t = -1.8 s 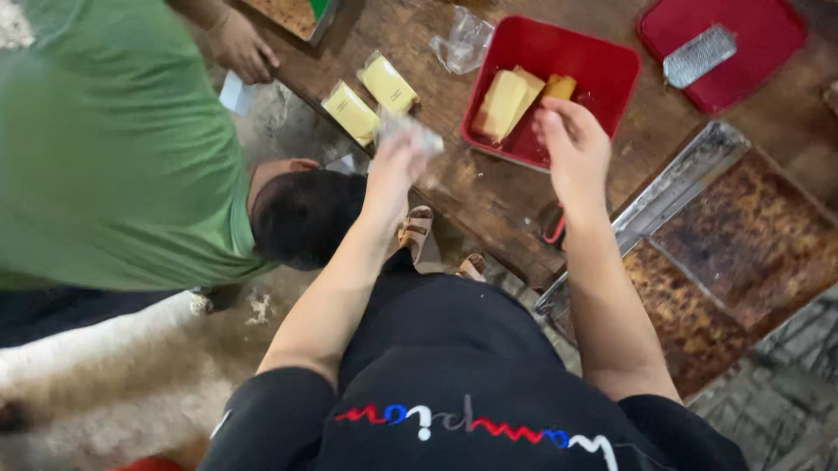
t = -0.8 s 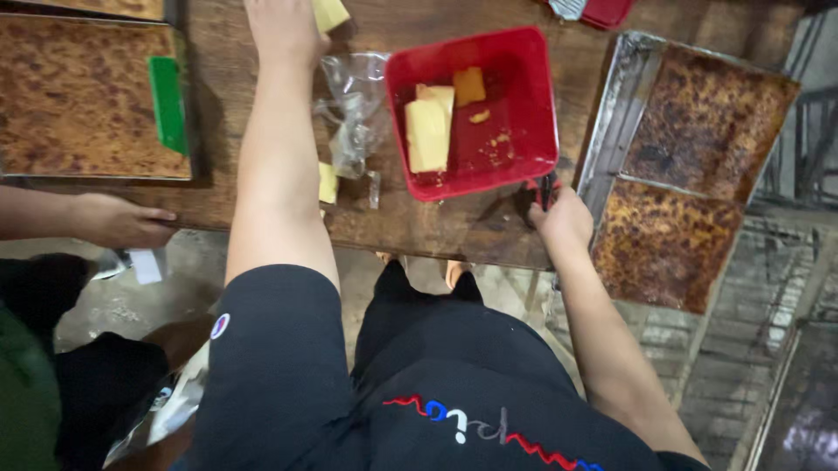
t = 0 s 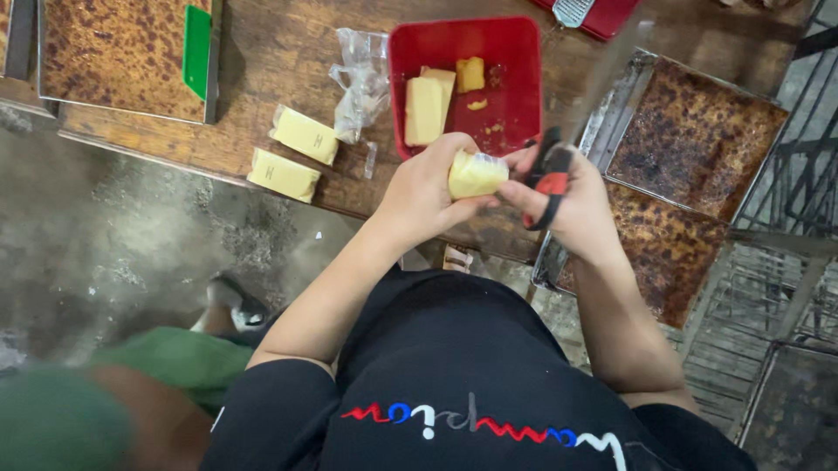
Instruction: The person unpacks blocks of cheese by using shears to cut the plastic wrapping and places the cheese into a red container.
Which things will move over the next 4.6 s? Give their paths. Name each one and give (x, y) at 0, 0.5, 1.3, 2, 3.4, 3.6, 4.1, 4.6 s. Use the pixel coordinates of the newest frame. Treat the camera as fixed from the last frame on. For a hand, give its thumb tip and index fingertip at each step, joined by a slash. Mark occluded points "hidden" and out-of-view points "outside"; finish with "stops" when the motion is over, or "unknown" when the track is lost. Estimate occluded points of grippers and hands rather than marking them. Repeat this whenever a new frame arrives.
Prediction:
red and black kitchen shears: (557, 160) (560, 175) (562, 225) (554, 231) (551, 232) (546, 227) (534, 223) (550, 180)
pale yellow cheese block: (477, 175) (488, 215) (472, 205) (467, 207) (471, 210) (472, 214) (471, 212) (458, 210)
left hand: (493, 209)/(473, 151) (500, 210)/(494, 189) (482, 192)/(478, 188) (475, 196)/(472, 190) (483, 211)/(484, 203) (480, 206)/(480, 197) (471, 204)/(470, 201) (449, 195)/(446, 198)
right hand: (511, 187)/(526, 164) (520, 202)/(532, 188) (569, 261)/(591, 228) (566, 254)/(583, 230) (558, 260)/(584, 227) (552, 253)/(582, 230) (548, 247)/(567, 225) (538, 199)/(552, 196)

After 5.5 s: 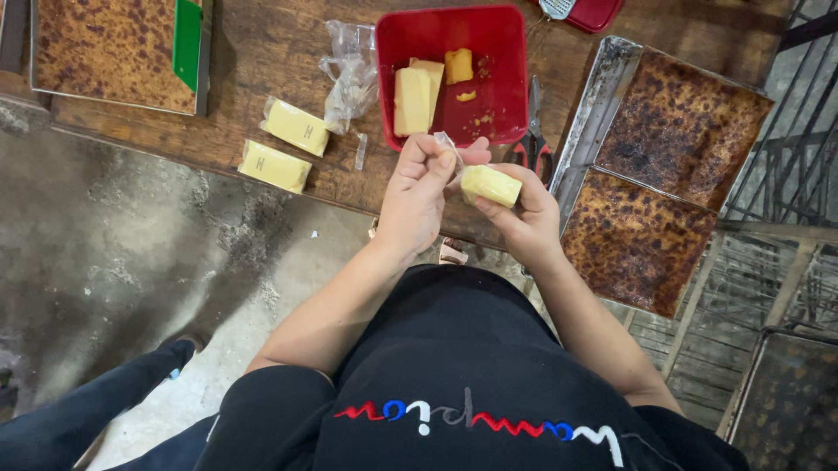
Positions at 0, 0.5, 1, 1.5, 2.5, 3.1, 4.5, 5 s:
red and black kitchen shears: (533, 137) (533, 137) (533, 137) (533, 137) (533, 137) (533, 137) (522, 226) (508, 229)
pale yellow cheese block: (491, 186) (491, 190) (494, 195) (499, 188) (441, 168) (426, 172) (429, 128) (424, 128)
left hand: (447, 154)/(448, 156) (439, 147)/(443, 150) (439, 148)/(441, 151) (442, 165)/(491, 171) (451, 140)/(434, 133) (424, 152)/(407, 142) (393, 107)/(419, 55) (383, 109)/(415, 53)
right hand: (479, 203)/(490, 170) (486, 205)/(491, 174) (493, 208)/(488, 174) (481, 204)/(496, 164) (472, 210)/(478, 185) (497, 197)/(497, 190) (520, 269)/(527, 227) (510, 268)/(514, 227)

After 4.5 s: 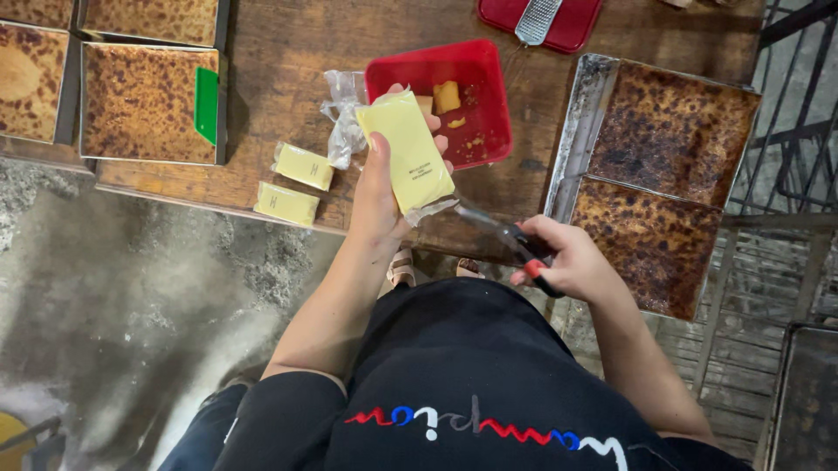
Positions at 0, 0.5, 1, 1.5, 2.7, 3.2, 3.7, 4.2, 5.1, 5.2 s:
red and black kitchen shears: (513, 239) (498, 243) (484, 246) (485, 249) (473, 237) (470, 240) (462, 229) (467, 203) (548, 160) (549, 149)
pale yellow cheese block: (407, 152) (400, 153) (397, 153) (388, 153) (371, 137) (365, 139) (380, 149) (410, 155) (329, 155) (346, 161)
left hand: (368, 135)/(396, 89) (357, 138)/(391, 87) (355, 138)/(390, 90) (351, 163)/(370, 77) (359, 163)/(352, 61) (356, 167)/(346, 60) (377, 175)/(363, 68) (413, 186)/(409, 76) (327, 153)/(302, 89) (345, 158)/(320, 100)
right hand: (513, 282)/(518, 240) (502, 280)/(504, 240) (489, 285)/(491, 242) (493, 289)/(481, 258) (517, 279)/(465, 261) (510, 273)/(459, 272) (505, 263)/(449, 258) (474, 219)/(441, 240) (528, 188)/(537, 192) (532, 173)/(548, 173)

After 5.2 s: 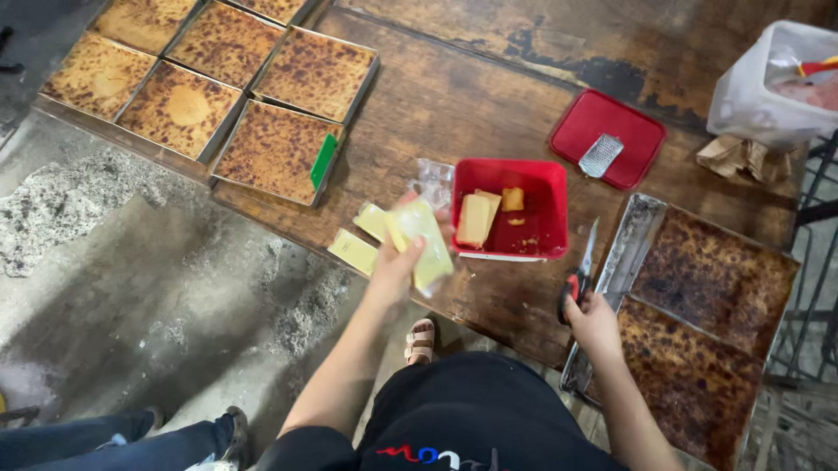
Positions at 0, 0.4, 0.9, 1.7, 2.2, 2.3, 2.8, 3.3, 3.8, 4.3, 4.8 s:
red and black kitchen shears: (580, 277) (578, 260) hidden hidden hidden hidden hidden hidden (519, 261) stops
pale yellow cheese block: (420, 242) (429, 273) (350, 286) (354, 281) (367, 278) (370, 276) (373, 280) (351, 288) (345, 279) (359, 285) (334, 277)
clear plastic cheese wrapper: hidden hidden hidden hidden hidden hidden hidden hidden (360, 246) (364, 256) (348, 232)
left hand: (423, 239)/(412, 195) (433, 261)/(430, 233) (347, 270)/(353, 250) (335, 273)/(337, 260) (341, 291)/(331, 269) (342, 290)/(332, 266) (342, 294)/(339, 273) (333, 287)/(331, 269) (301, 279)/(334, 244) (335, 267)/(341, 244) (307, 263)/(312, 233)
right hand: (563, 294)/(577, 298) (552, 272)/(560, 264) (386, 305)/(375, 275) (402, 284)/(393, 270) (411, 258)/(413, 252) (413, 248)/(415, 243) (421, 242)/(412, 229) (377, 253)/(375, 247) (386, 225)/(381, 228) (371, 229)/(367, 233) (366, 188)/(363, 193)

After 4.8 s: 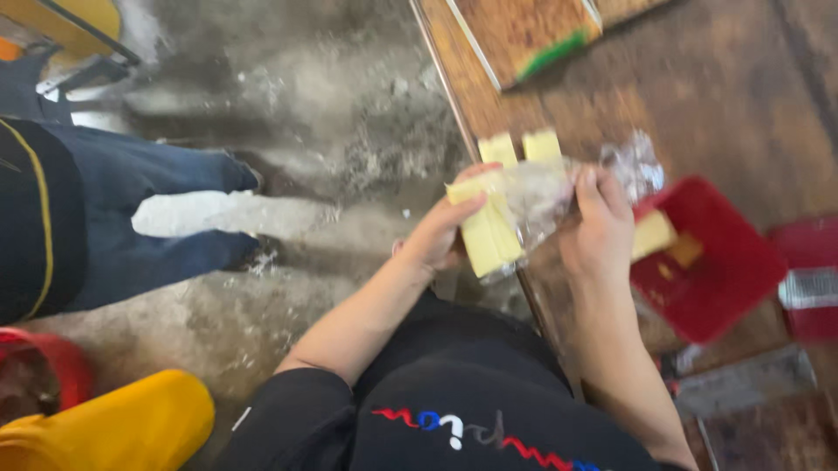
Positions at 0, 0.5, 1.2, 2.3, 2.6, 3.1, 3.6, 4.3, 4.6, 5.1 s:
pale yellow cheese block: (486, 228) (400, 122) outside outside outside outside outside outside outside outside
clear plastic cheese wrapper: (534, 199) (419, 117) outside outside outside outside outside outside outside outside
left hand: (481, 198)/(498, 167) (393, 101)/(406, 95) outside outside outside outside outside outside outside outside
right hand: (590, 173)/(583, 176) (420, 128)/(419, 78) outside outside outside outside outside outside outside outside

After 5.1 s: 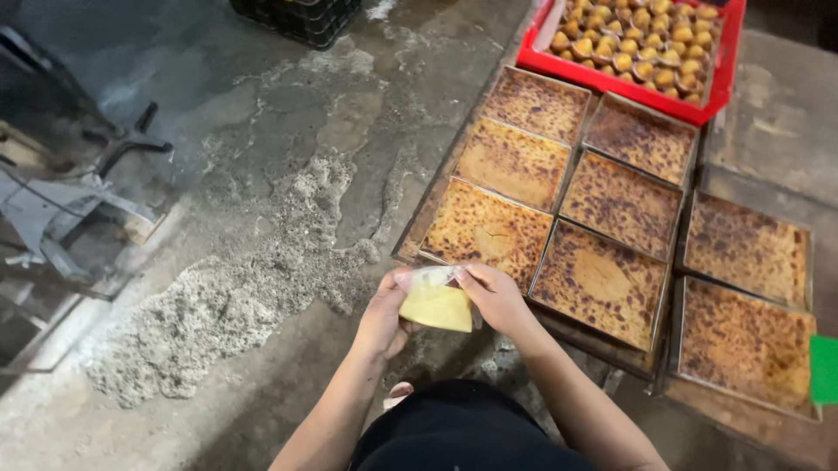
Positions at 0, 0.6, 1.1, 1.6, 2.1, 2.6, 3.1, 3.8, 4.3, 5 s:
pale yellow cheese block: (436, 305) (441, 279) (452, 244) (448, 222) (413, 211) (405, 214) (400, 190) (459, 190) (555, 266) (645, 326)
clear plastic cheese wrapper: (433, 277) (428, 245) (454, 228) (453, 205) (410, 191) (400, 226) (362, 196) (361, 196) (459, 235) (559, 251)
left hand: (403, 281)/(412, 273) (405, 260)/(413, 252) (435, 236)/(438, 232) (442, 225)/(434, 215) (392, 212)/(388, 212) (407, 238)/(388, 235) (367, 209)/(366, 212) (346, 205)/(342, 199) (445, 241)/(446, 234) (541, 238)/(553, 235)
right hand: (456, 276)/(447, 274) (453, 235)/(445, 238) (462, 228)/(438, 239) (457, 208)/(440, 214) (411, 189)/(399, 203) (407, 206)/(390, 201) (399, 174)/(393, 173) (472, 172)/(464, 169) (564, 256)/(568, 253) (656, 315)/(673, 328)

